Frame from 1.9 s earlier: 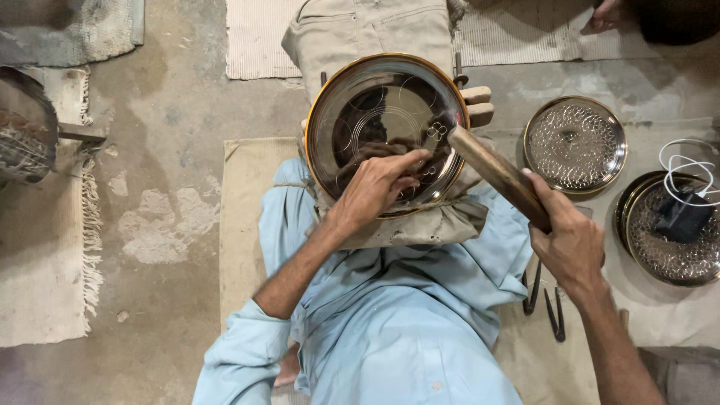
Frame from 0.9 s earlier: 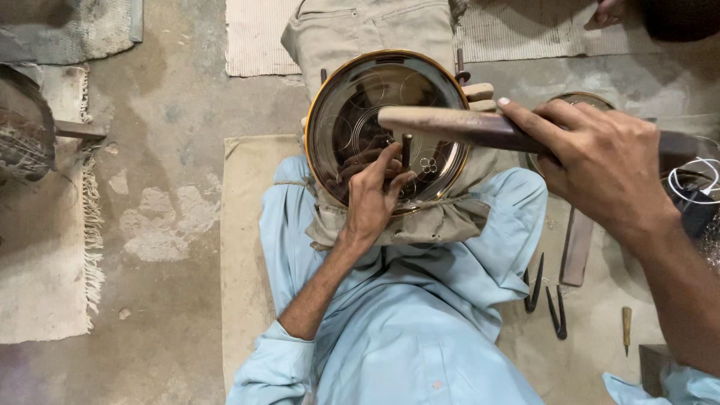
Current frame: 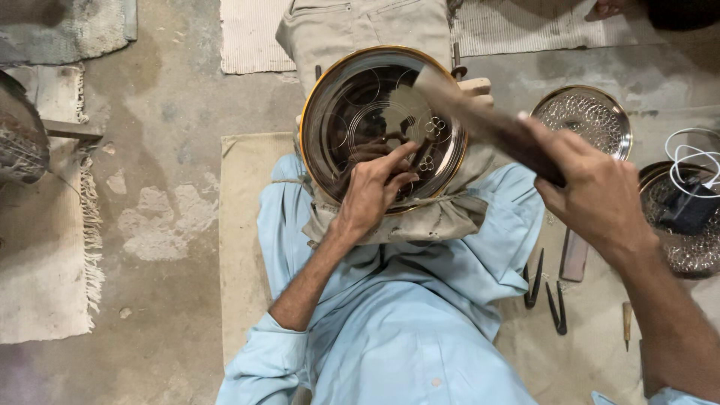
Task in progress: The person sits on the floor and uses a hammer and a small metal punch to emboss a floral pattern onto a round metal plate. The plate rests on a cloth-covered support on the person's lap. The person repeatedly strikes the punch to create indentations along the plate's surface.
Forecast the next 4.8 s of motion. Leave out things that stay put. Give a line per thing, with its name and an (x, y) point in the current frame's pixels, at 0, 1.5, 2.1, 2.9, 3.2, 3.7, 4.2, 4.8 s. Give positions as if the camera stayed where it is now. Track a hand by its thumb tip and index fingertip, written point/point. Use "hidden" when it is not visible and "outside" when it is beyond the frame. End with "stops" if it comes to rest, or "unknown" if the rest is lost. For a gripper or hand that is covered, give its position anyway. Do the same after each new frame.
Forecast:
wooden mallet stick: (509, 135) (513, 220) (466, 91) (476, 172) (413, 185) (496, 174) (520, 148) (506, 177)
small metal punch: (420, 155) (443, 178) (351, 157) (376, 165) (371, 212) (382, 161) (410, 172) (410, 169)
left hand: (412, 177)/(414, 142) (417, 189)/(445, 166) (359, 181)/(342, 144) (384, 196)/(372, 156) (366, 244)/(372, 198) (389, 190)/(376, 151) (400, 193)/(409, 157) (402, 193)/(419, 156)
right hand: (532, 173)/(532, 114) (507, 239)/(527, 220) (464, 143)/(481, 101) (475, 214)/(483, 184) (439, 216)/(435, 184) (486, 213)/(502, 167) (511, 203)/(536, 153) (526, 205)/(525, 154)

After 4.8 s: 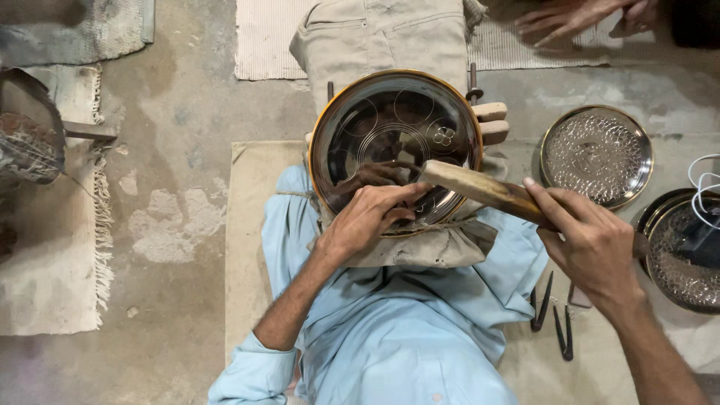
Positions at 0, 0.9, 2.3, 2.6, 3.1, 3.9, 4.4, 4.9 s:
wooden mallet stick: (518, 202) (515, 199) (477, 135) (499, 148) (509, 169) (516, 212) (431, 217) (449, 209)
small metal punch: (421, 191) (411, 190) (378, 194) (383, 192) (408, 190) (432, 195) (334, 226) (349, 215)
left hand: (411, 215)/(430, 179) (408, 214)/(414, 179) (396, 210)/(375, 183) (398, 210)/(376, 180) (406, 214)/(402, 179) (417, 216)/(430, 179) (339, 252)/(334, 211) (354, 243)/(347, 202)
right hand: (537, 232)/(539, 181) (530, 231)/(524, 179) (505, 157)/(462, 122) (513, 167)/(478, 126) (531, 197)/(511, 145) (528, 236)/(538, 187) (458, 240)/(448, 206) (464, 249)/(464, 209)

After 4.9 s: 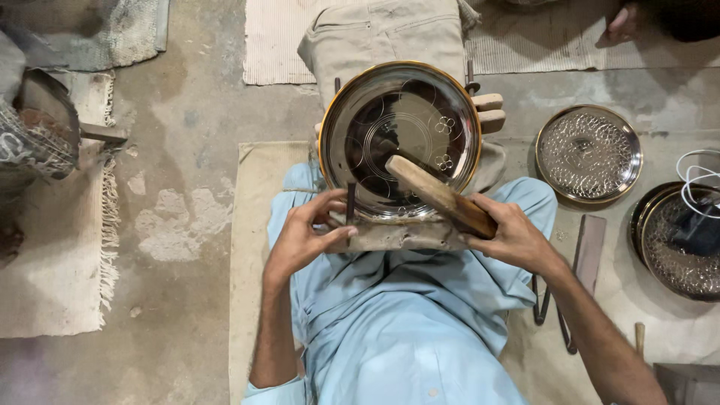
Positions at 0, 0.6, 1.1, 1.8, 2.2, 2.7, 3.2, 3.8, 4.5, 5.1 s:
wooden mallet stick: (447, 200) (480, 159) (501, 136) (506, 144) (506, 152) (522, 197) (524, 205) (505, 154) (503, 160) (471, 128)
small metal punch: (350, 205) (374, 180) (372, 185) (378, 184) (383, 177) (428, 188) (429, 187) (405, 176) (386, 180) (372, 182)
left hand: (355, 232)/(348, 192) (388, 195)/(365, 165) (386, 195)/(364, 169) (389, 198)/(372, 170) (392, 194)/(378, 159) (404, 207)/(430, 177) (393, 208)/(425, 180) (398, 200)/(401, 163) (390, 200)/(379, 168) (388, 199)/(366, 170)
right hand: (461, 239)/(461, 200) (505, 189)/(484, 140) (491, 139)/(450, 114) (500, 151)/(463, 118) (529, 170)/(506, 133) (521, 232)/(541, 186) (514, 243)/(525, 193) (519, 197)/(521, 143) (509, 179)/(487, 133) (497, 160)/(468, 113)

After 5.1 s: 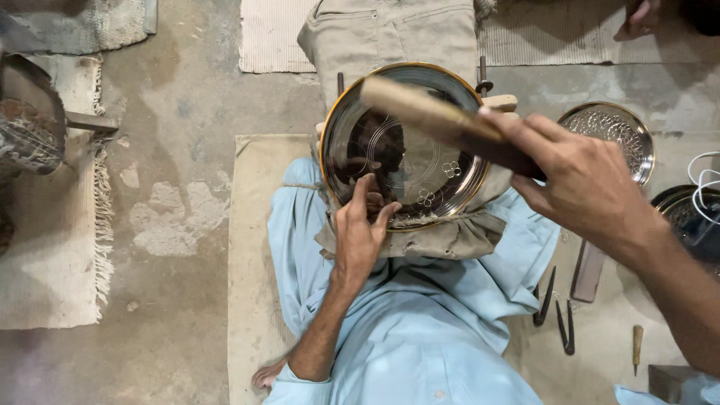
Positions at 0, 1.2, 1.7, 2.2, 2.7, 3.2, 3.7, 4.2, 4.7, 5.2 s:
wooden mallet stick: (489, 135) (522, 215) (525, 178) (515, 157) (499, 140) (493, 134) (523, 151) (527, 152) (529, 153) (533, 157)
small metal punch: (381, 187) (450, 190) (427, 183) (400, 176) (396, 180) (388, 182) (380, 184) (383, 185) (389, 180) (398, 177)
left hand: (397, 205)/(375, 174) (421, 210)/(448, 185) (413, 200)/(424, 167) (405, 198)/(394, 165) (399, 201)/(388, 171) (396, 200)/(380, 170) (398, 196)/(376, 170) (401, 196)/(378, 169) (399, 195)/(380, 167) (403, 195)/(392, 163)
right hand: (515, 169)/(487, 120) (528, 247)/(546, 209) (538, 214)/(542, 165) (537, 187)/(518, 140) (530, 173)/(507, 123) (534, 173)/(504, 124) (537, 159)/(489, 129) (516, 153)/(466, 125) (528, 154)/(480, 130) (534, 163)/(495, 134)

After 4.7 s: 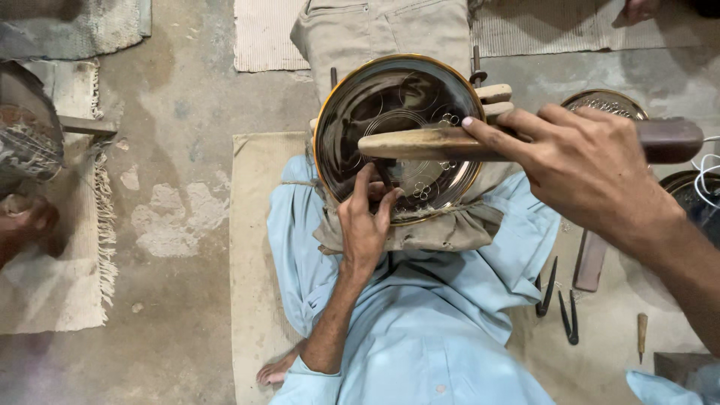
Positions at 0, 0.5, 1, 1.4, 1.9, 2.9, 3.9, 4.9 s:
wooden mallet stick: (523, 143) (528, 148) (514, 135) (531, 164) (521, 169) (499, 69) (531, 91) (525, 175)
small metal punch: (384, 175) (393, 173) (407, 172) (410, 173) (417, 176) (321, 174) (349, 167) (449, 172)
left hand: (395, 191)/(374, 163) (399, 190)/(386, 159) (408, 195)/(401, 159) (405, 194)/(405, 160) (408, 198)/(411, 161) (341, 202)/(320, 169) (364, 187)/(342, 151) (423, 195)/(450, 162)
right hand: (522, 144)/(473, 122) (530, 153)/(489, 125) (537, 177)/(532, 117) (543, 183)/(519, 145) (537, 201)/(526, 154) (483, 115)/(501, 92) (498, 120)/(518, 102) (538, 210)/(557, 169)

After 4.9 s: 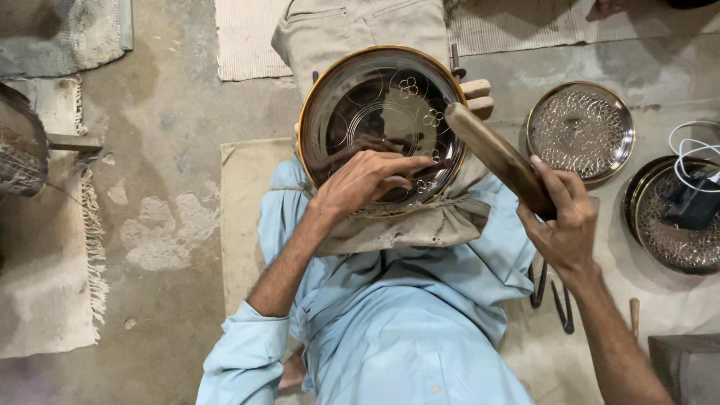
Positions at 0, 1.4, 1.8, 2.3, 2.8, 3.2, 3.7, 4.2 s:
wooden mallet stick: (509, 166) (491, 132) (503, 152) (525, 177) (522, 205) (537, 223) (526, 209) (518, 156)
small metal punch: (433, 165) (383, 162) (402, 161) (422, 155) (443, 175) (447, 184) (445, 176) (421, 162)
left hand: (409, 189)/(433, 156) (393, 177)/(376, 149) (401, 177)/(398, 143) (408, 174)/(421, 138) (414, 192)/(443, 166) (411, 185)/(445, 174) (409, 186)/(440, 165) (401, 179)/(418, 148)
right hand: (523, 201)/(538, 158) (511, 146)/(482, 104) (530, 163)/(503, 125) (529, 223)/(546, 164) (505, 237)/(530, 209) (496, 243)/(514, 227) (495, 236)/(512, 216) (510, 205)/(524, 171)

